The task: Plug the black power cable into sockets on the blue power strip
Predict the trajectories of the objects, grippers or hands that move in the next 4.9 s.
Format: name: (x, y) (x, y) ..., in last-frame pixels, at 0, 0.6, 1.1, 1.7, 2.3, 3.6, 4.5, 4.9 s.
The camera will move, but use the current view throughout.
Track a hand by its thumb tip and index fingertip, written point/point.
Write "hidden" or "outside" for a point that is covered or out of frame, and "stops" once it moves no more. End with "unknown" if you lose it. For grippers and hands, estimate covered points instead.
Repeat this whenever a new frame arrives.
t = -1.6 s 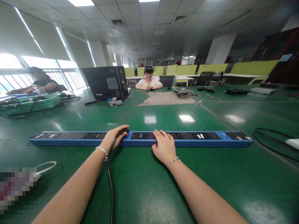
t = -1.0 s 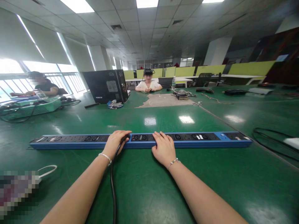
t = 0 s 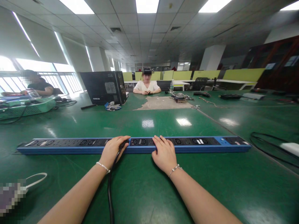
black power cable: (110, 176) (108, 178) (76, 178) (77, 180) (78, 184) (80, 181) (106, 178) (107, 178)
left hand: (128, 144)/(130, 138) (123, 138)/(123, 133) (98, 138)/(100, 132) (100, 140)/(103, 135) (100, 143)/(104, 137) (102, 145)/(104, 137) (126, 141)/(127, 134) (128, 143)/(130, 138)

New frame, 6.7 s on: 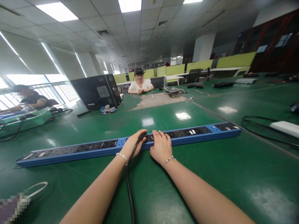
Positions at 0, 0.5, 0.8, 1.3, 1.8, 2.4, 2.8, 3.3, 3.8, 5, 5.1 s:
black power cable: (128, 173) (132, 172) (134, 173) (140, 178) (142, 180) (144, 182) (145, 177) (143, 178) (202, 179) (198, 185) (198, 184)
left hand: (144, 138)/(147, 131) (144, 136)/(146, 130) (145, 137)/(146, 131) (147, 138)/(149, 132) (146, 140)/(149, 133) (143, 143)/(141, 136) (144, 144)/(142, 135) stops
right hand: (154, 145)/(153, 131) (153, 144)/(152, 132) (154, 144)/(152, 132) (153, 145)/(152, 132) (153, 144)/(152, 132) (144, 142)/(140, 136) (146, 139)/(145, 133) (144, 130)/(144, 123) (183, 132)/(181, 126) (180, 136)/(176, 130) (179, 135)/(177, 129)

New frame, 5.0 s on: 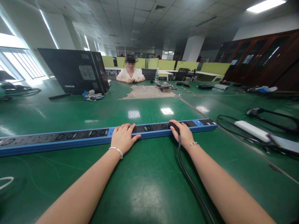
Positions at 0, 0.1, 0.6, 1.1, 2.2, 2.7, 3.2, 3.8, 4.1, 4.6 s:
black power cable: (183, 168) (183, 167) (181, 165) (199, 160) (206, 164) (208, 165) (212, 165) (217, 165) stops
right hand: (171, 127)/(169, 122) (171, 127)/(169, 121) (169, 125)/(170, 122) (190, 113)/(184, 111) (192, 121)/(193, 121) (192, 122)/(192, 121) unknown

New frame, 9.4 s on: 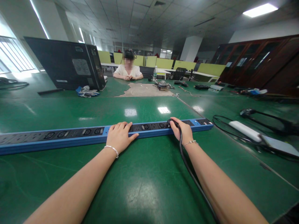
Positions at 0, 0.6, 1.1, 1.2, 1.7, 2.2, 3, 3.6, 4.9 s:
black power cable: (187, 166) (180, 168) (182, 168) (184, 166) (160, 166) (152, 167) (145, 169) (143, 170) (143, 173)
left hand: (137, 133)/(132, 124) (137, 134)/(132, 124) (137, 133)/(132, 123) (137, 133)/(132, 124) (137, 134)/(132, 124) (136, 133)/(132, 124) (134, 132)/(132, 124) (136, 134)/(141, 124) (141, 125)/(138, 125)
right hand: (171, 122)/(170, 119) (170, 126)/(169, 120) (168, 124)/(169, 121) (172, 121)/(171, 119) (142, 125)/(142, 118) (136, 123)/(138, 120) (135, 126)/(137, 123) (139, 132)/(138, 124) (145, 133)/(142, 123)

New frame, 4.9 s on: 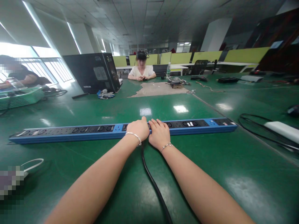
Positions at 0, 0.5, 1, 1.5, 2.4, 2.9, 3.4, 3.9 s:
black power cable: (147, 171) (143, 161) (104, 177) (107, 176) (111, 180) (90, 178) (79, 184) (84, 186)
left hand: (146, 124)/(145, 124) (139, 100)/(136, 96) (114, 125)/(113, 124) (119, 125)/(117, 124) (120, 126)/(117, 125) (96, 107)/(92, 107) (90, 125)/(88, 125) (93, 126)/(91, 127)
right hand: (151, 132)/(149, 122) (151, 132)/(149, 122) (152, 132)/(149, 122) (152, 132)/(149, 122) (143, 135)/(140, 127) stops

